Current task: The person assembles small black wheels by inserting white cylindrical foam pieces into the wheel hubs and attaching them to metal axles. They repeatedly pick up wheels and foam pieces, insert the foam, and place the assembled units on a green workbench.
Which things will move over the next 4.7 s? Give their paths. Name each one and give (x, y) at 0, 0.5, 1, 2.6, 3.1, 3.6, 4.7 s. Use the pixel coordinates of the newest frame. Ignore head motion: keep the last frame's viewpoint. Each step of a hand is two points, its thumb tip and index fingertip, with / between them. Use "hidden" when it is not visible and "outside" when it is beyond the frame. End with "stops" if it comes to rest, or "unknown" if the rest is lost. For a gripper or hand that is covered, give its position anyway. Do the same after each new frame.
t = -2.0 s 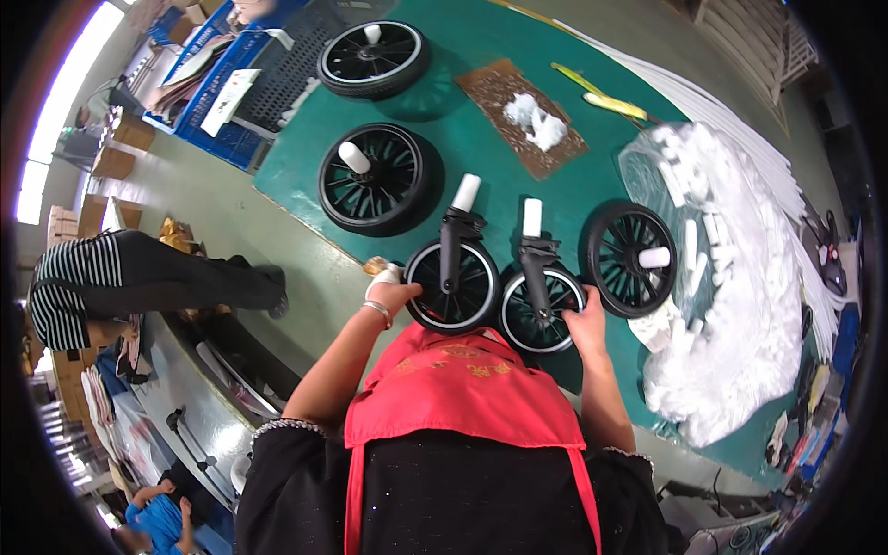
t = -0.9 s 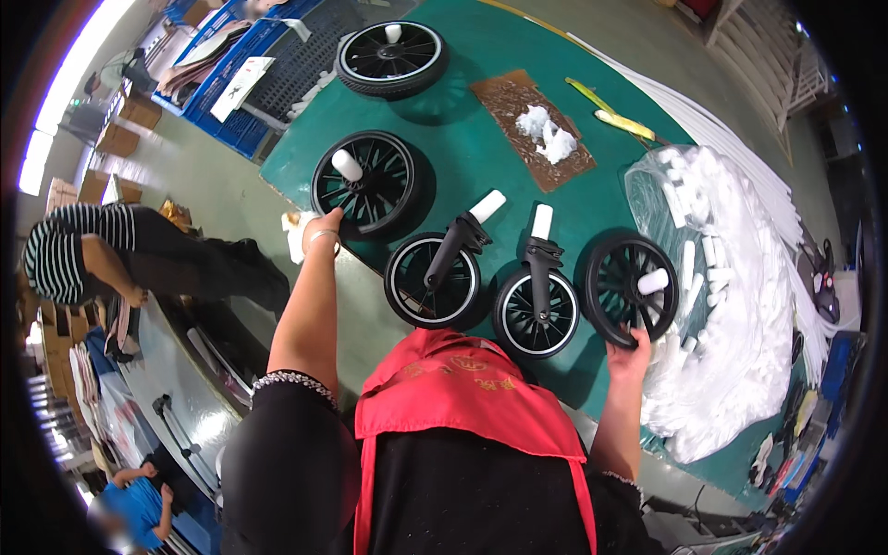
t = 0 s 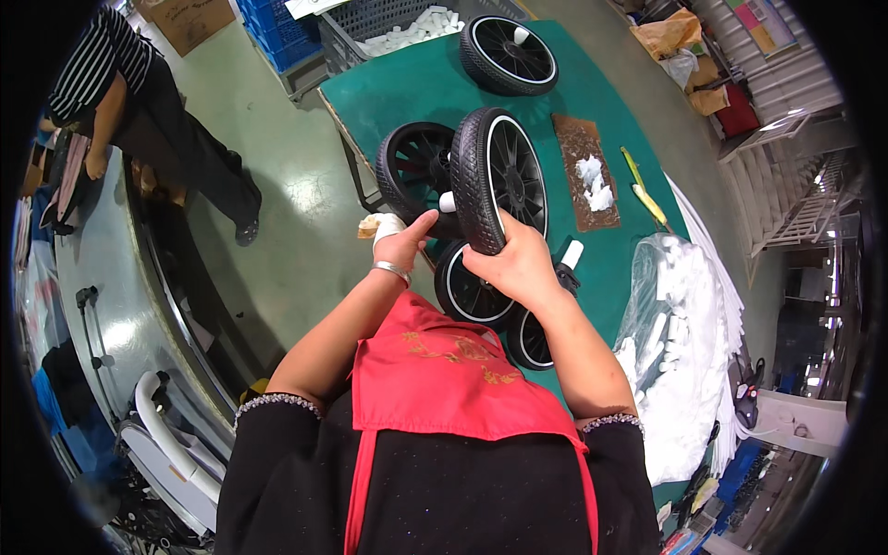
large black spoked wheel: (420, 173) (420, 165) (403, 164) (498, 119) (496, 111) (499, 126) (498, 127)
large black spoked wheel: (499, 183) (496, 176) (481, 175) (468, 175) (475, 169) (454, 176) (449, 173)
knife with pale yellow handle: (652, 208) (652, 208) (652, 208) (652, 208) (649, 223) (577, 197) (490, 182)
left hand: (433, 211)/(427, 221) (438, 213)/(431, 209) (423, 213)/(420, 212) (467, 144)/(460, 119) (453, 146)/(446, 134) (445, 142)/(450, 126) (441, 134)/(446, 121)
right hand: (468, 251)/(474, 227) (452, 242)/(458, 217) (436, 232)/(443, 217) (620, 207)/(624, 211) (643, 208)/(653, 219) (574, 217)/(577, 204) (475, 204)/(484, 196)

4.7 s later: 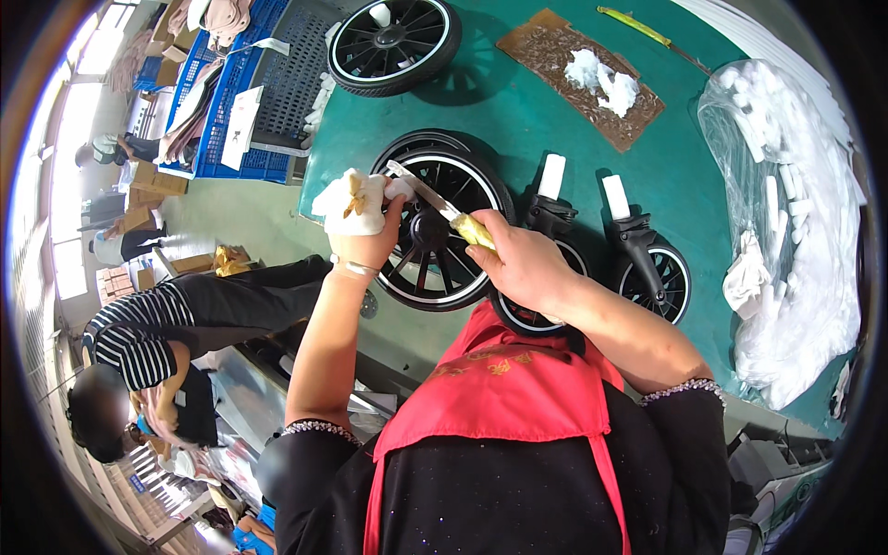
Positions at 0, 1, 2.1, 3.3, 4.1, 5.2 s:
large black spoked wheel: (437, 142) (440, 140) (436, 147) (430, 152) (424, 146) (402, 144)
large black spoked wheel: (433, 229) (433, 230) (429, 230) (429, 232) (428, 214) (420, 199)
knife with pale yellow handle: (465, 225) (487, 214) (429, 221) (426, 229) (440, 223) (401, 217)
small white foam offcut: (400, 189) (398, 189) (386, 201) hidden hidden (386, 188)
right hand: (473, 248)/(481, 224) (492, 236)/(515, 228) (428, 235)/(445, 239) (425, 246)/(441, 245) (440, 239)/(457, 231) (404, 235)/(423, 228)

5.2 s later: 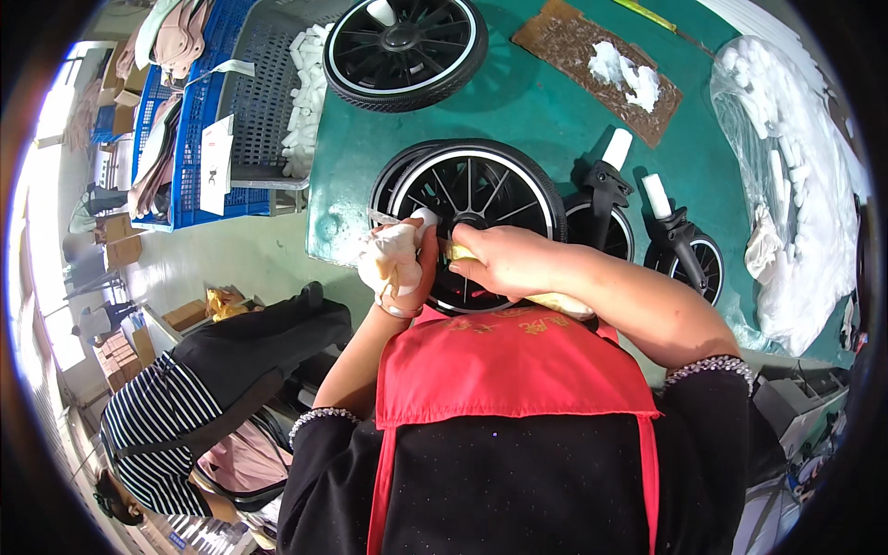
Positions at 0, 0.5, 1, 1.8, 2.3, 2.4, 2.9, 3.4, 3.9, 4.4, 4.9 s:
large black spoked wheel: (416, 160) (398, 178) (398, 178) (398, 178) (400, 178) (394, 181) (399, 190) (426, 188) (319, 216) (303, 308) (401, 400)
large black spoked wheel: (472, 228) (477, 228) (477, 228) (477, 228) (483, 229) (476, 234) (361, 227) (380, 234) (382, 224) (353, 355) (383, 435)
small caster wheel with foam sleeve: (685, 266) (685, 266) (685, 266) (685, 266) (691, 275) (691, 272) (682, 276) (663, 289) stops
knife with pale yellow handle: (461, 254) (584, 231) (636, 238) (726, 182) stops
small white foam offcut: (423, 218) (391, 270) (331, 218) (265, 158) hidden hidden hidden hidden hidden hidden hidden
left hand: (437, 233)/(426, 226) (393, 260)/(385, 245) (433, 208)/(423, 208) (246, 166)/(286, 157) (426, 243)/(409, 213) (416, 244)/(398, 217) (303, 251)/(309, 262) (480, 278)/(460, 267) (351, 247)/(359, 242) (354, 343)/(362, 330) (414, 435)/(417, 417)
right hand: (464, 273)/(478, 259) (574, 259)/(569, 244) (624, 256)/(618, 239) (702, 232)/(714, 213) (694, 283)/(718, 272) (698, 272)/(723, 260) (706, 249)/(719, 230) (685, 229)/(694, 200) (400, 124)/(401, 133) (355, 234)/(352, 227) (367, 316)/(376, 316)

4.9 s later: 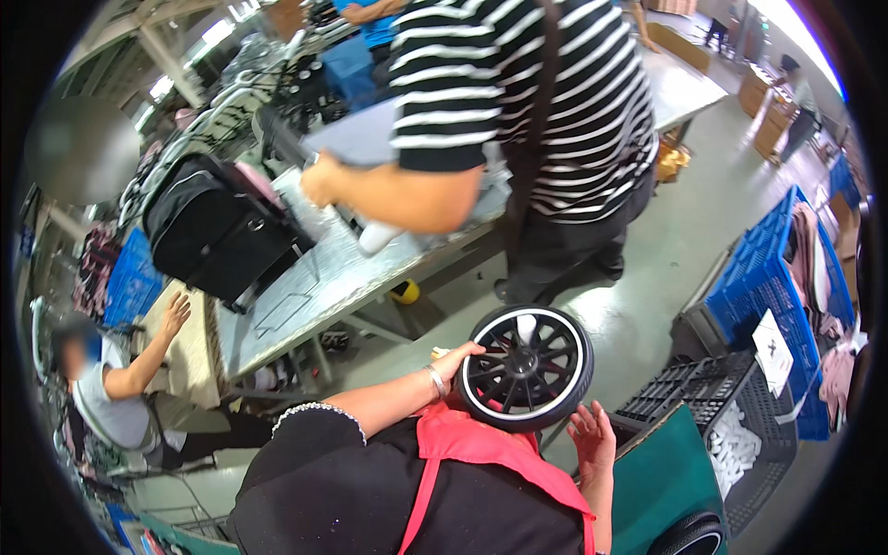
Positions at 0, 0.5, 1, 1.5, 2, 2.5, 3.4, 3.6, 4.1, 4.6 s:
large black spoked wheel: (534, 395) (449, 338) (433, 179) (461, 158) (461, 158) hidden hidden hidden hidden hidden
large black spoked wheel: (524, 366) (421, 317) (466, 166) (485, 135) (485, 135) (485, 135) hidden hidden hidden hidden
small caster wheel with foam sleeve: outside outside outside outside outside outside (679, 449) (667, 485) stops
small caster wheel with foam sleeve: outside outside outside outside outside outside (597, 519) stops
left hand: (486, 347)/(496, 356) (379, 314)/(394, 318) (438, 180)/(445, 186) (488, 190)/(490, 207) (521, 433)/(524, 430) (538, 535)/(571, 520) (690, 396)/(686, 385) (677, 459)/(690, 448) outside (348, 524)/(341, 526)
right hand: (605, 413)/(595, 403) (572, 405)/(564, 400) (560, 373)/(556, 369) (521, 419)/(519, 415) (477, 518)/(485, 508) outside (545, 533)/(554, 541) (459, 546)/(464, 552) (354, 476)/(352, 478) (259, 330)/(254, 323)

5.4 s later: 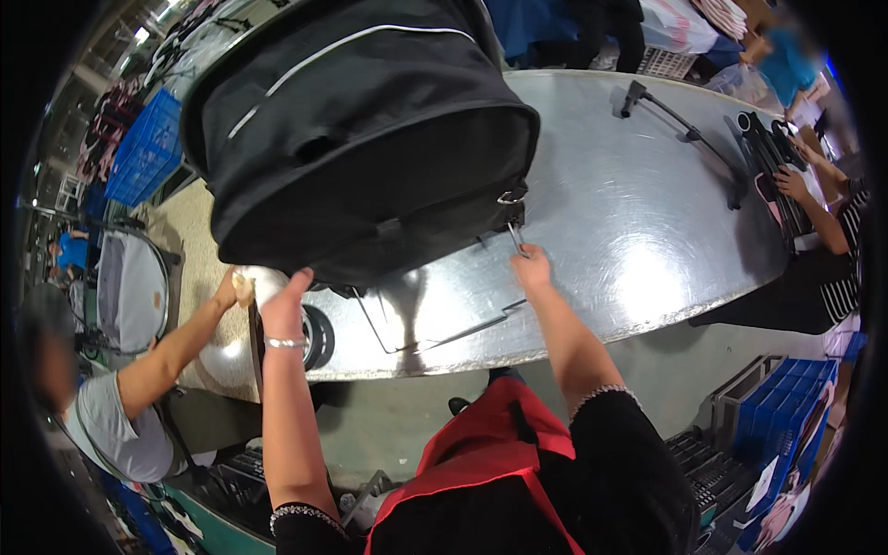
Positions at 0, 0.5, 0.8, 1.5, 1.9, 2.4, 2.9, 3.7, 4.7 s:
black and pink stroller seat with canopy: (364, 146) (669, 117) (674, 141) (674, 141) (674, 141) hidden hidden hidden hidden
small caster wheel with bare metal pin: (314, 337) (314, 337) (314, 337) (340, 352) (410, 488) outside outside outside outside
small caster wheel with bare metal pin: hidden (322, 244) (322, 244) (322, 244) (317, 251) (334, 367) outside outside outside
left hand: (311, 270)/(284, 250) (591, 251)/(573, 196) (452, 328)/(429, 295) (376, 381)/(352, 365) (430, 488)/(433, 490) (540, 551)/(549, 543) outside outside outside
right hand: (514, 257)/(520, 249) (686, 287)/(688, 280) (727, 294)/(730, 289) (505, 297)/(493, 298) (368, 252)/(353, 244) (357, 359)/(348, 345) outside outside outside

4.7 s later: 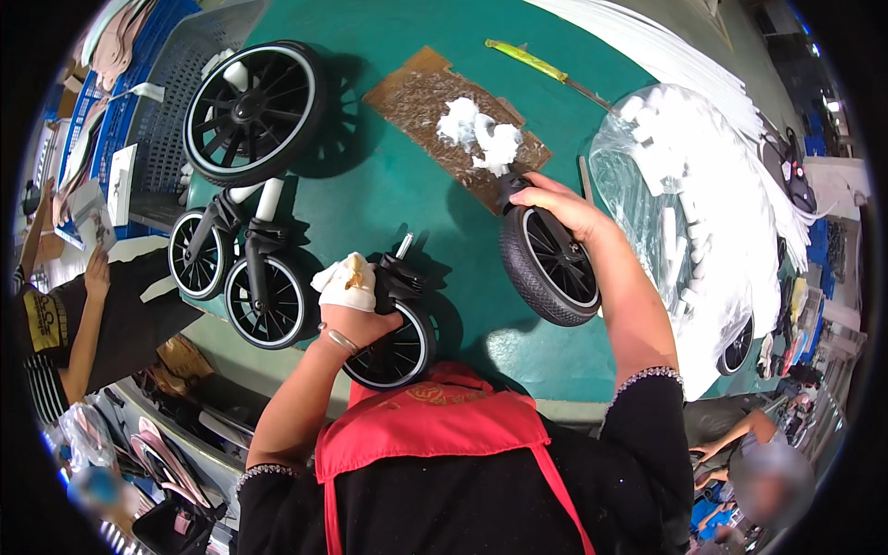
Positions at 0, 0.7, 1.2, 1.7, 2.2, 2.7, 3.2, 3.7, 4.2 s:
small caster wheel with bare metal pin: (387, 336) (479, 286) (460, 333) (423, 383) (380, 358) (340, 324) (364, 333) stops
small caster wheel with bare metal pin: (549, 259) (629, 319) (621, 382) (603, 448) (488, 363) (508, 349) stops
large black wheel with bare axle: hidden hidden hidden (757, 319) (757, 319) (757, 319) (753, 314) (742, 421) (686, 441)
left hand: (395, 314)/(377, 272) (482, 265)/(483, 218) (472, 319)/(494, 248) (431, 346)/(458, 297) (388, 329)/(403, 285) (344, 301)/(318, 247) (596, 337)/(618, 314) (711, 349)/(713, 345) (707, 348)/(724, 341)
right hand: (516, 196)/(513, 182) (639, 268)/(568, 234) (628, 331)/(555, 298) (623, 398)/(557, 349) (470, 318)/(497, 282) (612, 324)/(628, 312) (727, 331)/(737, 321) (723, 434)/(724, 430) (664, 453)/(664, 451)

